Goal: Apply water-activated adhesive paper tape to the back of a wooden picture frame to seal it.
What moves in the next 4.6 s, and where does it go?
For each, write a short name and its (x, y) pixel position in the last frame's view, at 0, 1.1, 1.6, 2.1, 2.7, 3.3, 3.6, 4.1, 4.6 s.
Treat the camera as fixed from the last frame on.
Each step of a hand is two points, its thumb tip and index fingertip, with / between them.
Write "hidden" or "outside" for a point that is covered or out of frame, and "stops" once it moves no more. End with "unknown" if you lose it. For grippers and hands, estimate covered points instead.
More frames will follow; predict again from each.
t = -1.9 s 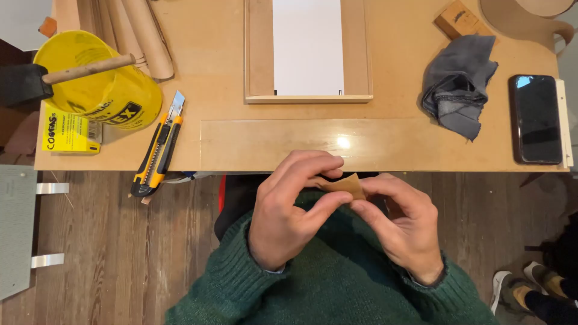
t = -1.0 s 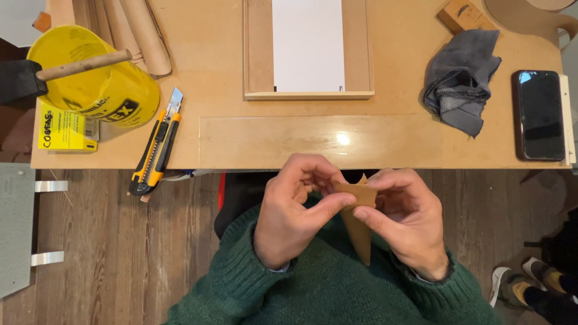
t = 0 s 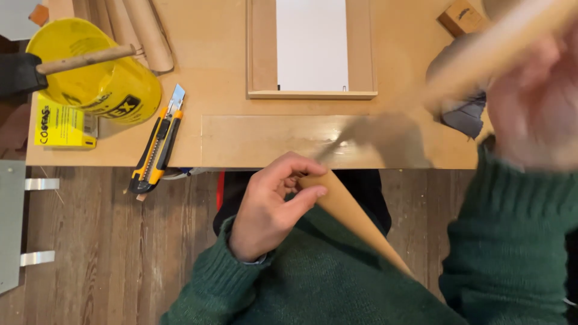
brown paper tape strip: (354, 217) (332, 175) (330, 215) (321, 244) (338, 235) (355, 207) (341, 178) (321, 152) (323, 150)
curled brown paper tape strip: (501, 45) (334, 35) stops
left hand: (322, 192)/(321, 175) (301, 173)/(288, 141) (341, 183)/(324, 130) (360, 205)/(356, 138) (367, 206)/(362, 143) (373, 223)/(375, 175) (286, 188)/(279, 172) (305, 180)/(306, 167) (319, 189)/(308, 163)
right hand: (523, 51)/(516, 53) (372, 202)/(365, 198) (361, 206)/(369, 156) (367, 180)/(364, 177) (404, 161)/(399, 159) (372, 204)/(374, 200) (410, 168)/(416, 165) (380, 147)/(387, 148) (377, 145)/(390, 143)

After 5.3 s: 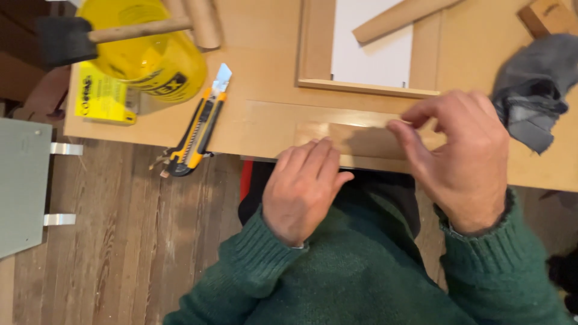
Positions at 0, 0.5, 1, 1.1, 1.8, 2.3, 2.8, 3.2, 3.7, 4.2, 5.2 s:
black foam brush with wooden handle: (101, 36) (94, 38) (363, 85) (395, 107) (467, 135) (504, 145) (454, 158) (417, 137) (484, 150) (324, 127) (353, 147)
left hand: (347, 176)/(335, 150) (343, 178)/(333, 164) (337, 175)/(326, 159) (335, 173)/(326, 156) (334, 176)/(325, 159) (337, 175)/(327, 153) (332, 172)/(323, 152) (341, 199)/(334, 181) (317, 197)/(310, 208) (313, 188)/(315, 187) (312, 185)/(310, 182)
right hand: (392, 123)/(415, 121) (135, 30)/(127, 11) (399, 80)/(402, 60) (432, 92)/(440, 82) (502, 132)/(508, 131) (513, 134)/(520, 135) (477, 154)/(479, 154) (436, 138)/(438, 134) (498, 151)/(517, 141) (312, 139)/(329, 130) (366, 151)/(370, 141)

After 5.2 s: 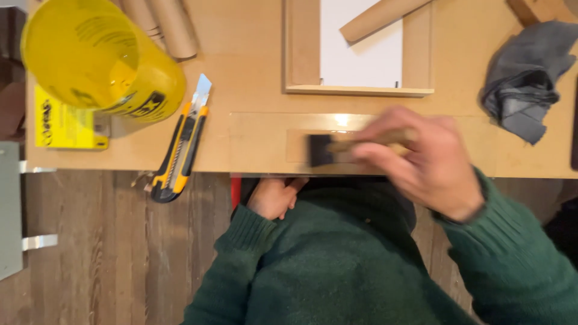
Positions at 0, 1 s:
black foam brush with wooden handle: (343, 146) (395, 123)
right hand: (358, 149)/(361, 138) (381, 125)/(389, 116)

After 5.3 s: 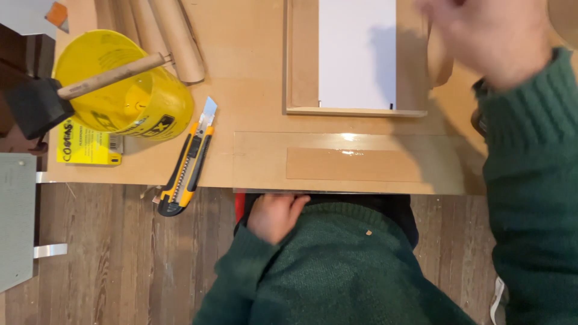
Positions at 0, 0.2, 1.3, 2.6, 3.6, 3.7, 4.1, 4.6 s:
brown paper tape strip: (354, 165) (354, 165) (354, 165) (354, 165) (274, 166) (272, 165) (269, 164) (305, 137)
yellow and black utility knife: (188, 161) (188, 161) (207, 163) (478, 203) (458, 199) (479, 186) (508, 171) (499, 162)
left hand: (308, 196)/(304, 193) (260, 199)/(255, 197) (226, 192)/(183, 178) (394, 175)/(396, 162) (427, 173)/(417, 168) (424, 173)/(414, 166) (402, 165)/(404, 139) (461, 238)/(567, 143)
right hand: (424, 3)/(432, 0) (360, 69)/(366, 52) (303, 92)/(315, 78) (487, 209)/(478, 201) (475, 217)/(466, 197) (484, 218)/(487, 188) (499, 188)/(517, 160) (446, 227)/(454, 134)

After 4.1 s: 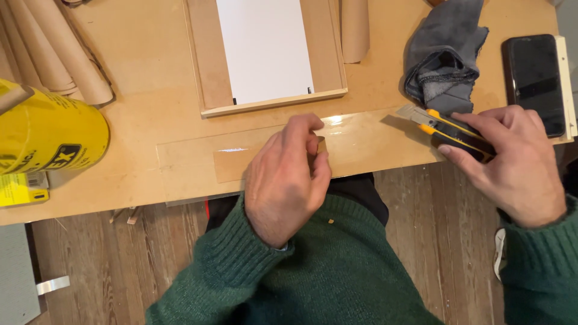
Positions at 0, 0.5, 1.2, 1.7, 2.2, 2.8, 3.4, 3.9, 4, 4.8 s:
brown paper tape strip: (235, 165) (265, 131) (308, 84) (320, 79) (320, 80) (321, 79) (324, 79) (327, 78) stops
yellow and black utility knife: (452, 133) (438, 126) (419, 116) stops
left hand: (321, 152)/(314, 125) (307, 243)/(349, 128) (182, 96)/(162, 57) (196, 97)/(176, 60) (195, 98)/(176, 62) (203, 107)/(179, 63) (200, 103)/(176, 63) (202, 108)/(173, 62) (203, 108)/(173, 62) (190, 101)/(180, 81)
right hand: (446, 152)/(459, 119) (354, 215)/(337, 116) (342, 93)/(346, 87) (352, 66)/(355, 64) (353, 65)/(354, 63) (354, 64)/(355, 61) (354, 62)/(355, 60) (361, 55)/(360, 56) (360, 56)/(360, 56) (360, 61)/(362, 61)

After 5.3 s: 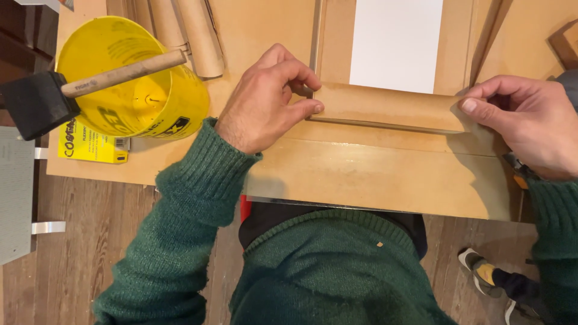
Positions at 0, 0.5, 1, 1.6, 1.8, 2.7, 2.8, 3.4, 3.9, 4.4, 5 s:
brown paper tape strip: (390, 107) (391, 106) (390, 105) (391, 106) (391, 106) (387, 110) (386, 109) (386, 109) (383, 112) stops
left hand: (318, 106)/(311, 86) (319, 106)/(310, 85) (319, 114)/(313, 85) (319, 114)/(311, 85) (318, 115)/(312, 85) (323, 80)/(304, 92) (322, 81)/(303, 93) (324, 111)/(296, 121) (322, 113)/(301, 122) (319, 114)/(298, 124) (318, 115)/(296, 126)
right hand: (468, 104)/(467, 104) (467, 103)/(466, 102) (466, 103)/(463, 103) (467, 105)/(461, 103) (466, 105)/(461, 103) (464, 108)/(460, 106) (464, 108)/(458, 106) (463, 108)/(459, 107) (456, 114)/(452, 111) (449, 128)/(450, 111) (447, 127)/(450, 110)

